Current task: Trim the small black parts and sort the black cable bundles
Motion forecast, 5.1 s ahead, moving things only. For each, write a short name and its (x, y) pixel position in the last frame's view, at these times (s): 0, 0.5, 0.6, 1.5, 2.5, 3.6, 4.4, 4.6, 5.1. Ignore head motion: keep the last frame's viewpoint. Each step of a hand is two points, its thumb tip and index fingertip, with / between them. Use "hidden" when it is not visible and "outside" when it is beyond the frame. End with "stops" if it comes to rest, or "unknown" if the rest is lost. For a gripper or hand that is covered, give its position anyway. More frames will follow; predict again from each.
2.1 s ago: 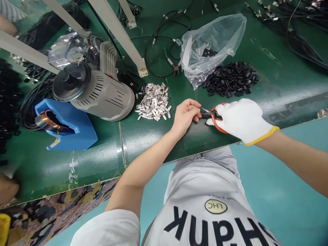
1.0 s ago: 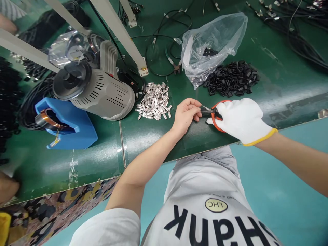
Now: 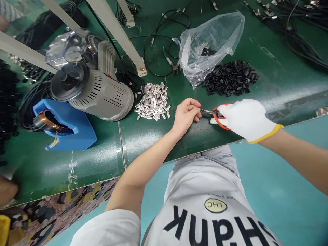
red-handled scissors: (216, 115) (214, 116) (215, 116) (216, 115) (214, 115) (228, 112) (220, 108) (219, 108) (227, 105)
small black connector part: (200, 111) (201, 110) (201, 111) (203, 110) (202, 109) (182, 95) hidden hidden hidden
left hand: (201, 110)/(199, 107) (201, 110)/(200, 108) (201, 110)/(200, 108) (205, 107)/(202, 108) (203, 103)/(197, 109) (181, 93)/(179, 94) (209, 113)/(208, 119) (211, 112)/(209, 118) (206, 88)/(207, 91)
right hand: (214, 119)/(228, 114) (213, 121)/(228, 117) (214, 120)/(228, 117) (212, 122)/(225, 112) (209, 120)/(217, 112) (221, 116)/(232, 111) (212, 108)/(219, 106) (212, 108)/(221, 107) (218, 105)/(227, 108)

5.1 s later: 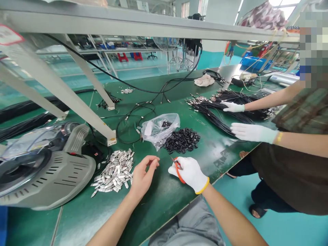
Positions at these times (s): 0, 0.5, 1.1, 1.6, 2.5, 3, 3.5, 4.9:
red-handled scissors: (177, 167) (176, 167) (174, 167) (176, 166) (180, 163) (179, 163) hidden (150, 173)
clear plastic bag: (160, 130) (160, 130) (162, 128) (165, 128) (164, 129) (162, 123) (156, 121) (156, 121)
right hand: (170, 169)/(178, 169) (172, 168)/(181, 168) (172, 168)/(181, 166) (173, 168)/(180, 167) (171, 169)/(176, 169) (172, 172)/(173, 165) unknown

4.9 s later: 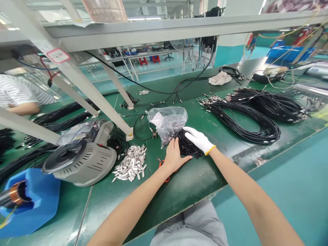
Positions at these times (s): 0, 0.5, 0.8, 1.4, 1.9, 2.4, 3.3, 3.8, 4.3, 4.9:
pile of small black parts: (189, 144) (186, 146) (182, 145) (182, 142) stops
U-shaped black cable bundle: (243, 121) (243, 121) (243, 121) (236, 124) (230, 127) (230, 129) (246, 118) (237, 116) (234, 114) (234, 114)
left hand: (191, 157)/(178, 138) (189, 157)/(177, 139) (188, 158)/(178, 139) (185, 153)/(178, 140) (186, 151)/(180, 139) (185, 151)/(179, 140) (268, 118)/(261, 122) (263, 109)/(258, 115) (287, 77)/(271, 77) (278, 77)/(269, 79)
right hand: (188, 133)/(185, 128) (193, 131)/(188, 126) (186, 142)/(185, 133) (225, 129)/(229, 122) (246, 121)/(257, 115) (251, 127)/(259, 122) (291, 109)/(283, 104) (327, 91)/(305, 101) (325, 85)/(316, 94) (325, 77)/(327, 84)

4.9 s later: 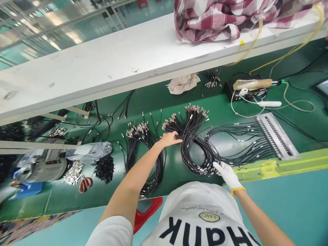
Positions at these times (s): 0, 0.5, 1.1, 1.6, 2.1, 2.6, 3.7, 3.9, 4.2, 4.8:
few loose black cables: (201, 140) (203, 139) (203, 143) (205, 144) (203, 143) (204, 137) (189, 177) (161, 202) (159, 201) (152, 177)
left hand: (182, 140)/(178, 136) (181, 132)/(180, 134) (180, 140)/(179, 139) (187, 143)/(186, 136) (186, 131)/(187, 131) (193, 127)/(194, 127) (168, 150)/(173, 149) (136, 171)/(142, 165) (140, 181)/(146, 182) (141, 175)/(147, 171)
right hand: (215, 164)/(218, 169) (219, 159)/(218, 160) (217, 163)/(214, 161) unknown

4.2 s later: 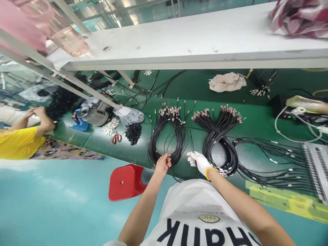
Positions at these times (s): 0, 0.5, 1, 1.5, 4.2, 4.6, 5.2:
few loose black cables: (179, 174) (177, 153) (173, 143) hidden hidden hidden hidden
left hand: (169, 151)/(172, 155) (174, 145)/(176, 146) (171, 143)/(174, 144) (152, 138)/(155, 142) (161, 147)/(165, 152) (159, 148)/(163, 153) (166, 159)/(164, 157)
right hand: (189, 153)/(187, 156) (189, 137)/(190, 134) (181, 139)/(182, 136) (173, 141)/(173, 143) unknown

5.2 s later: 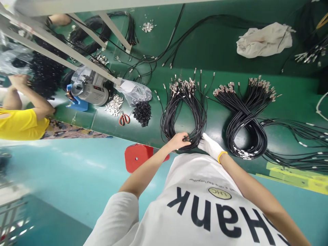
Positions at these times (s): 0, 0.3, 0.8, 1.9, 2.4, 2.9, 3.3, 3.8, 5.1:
U-shaped black cable bundle: (183, 116) (185, 116) (186, 117) (190, 115) (191, 116) (188, 127) stops
handful of black cables: hidden hidden hidden (196, 138) (196, 138) (191, 128) (174, 119) (198, 114) (218, 141)
left hand: (192, 145)/(188, 142) (191, 146)/(188, 147) (190, 144)/(186, 145) (191, 146)/(189, 147) (191, 145)/(189, 146) (190, 138)/(187, 142) (177, 135)/(177, 142) (200, 157)/(195, 155) (160, 46)/(177, 56)
right hand: (204, 134)/(197, 134) (206, 135)/(198, 135) (205, 134)/(197, 135) (206, 134)/(199, 136) (206, 134)/(198, 137) (201, 137)/(193, 144) (207, 121)/(190, 126) (198, 111)/(192, 111) unknown

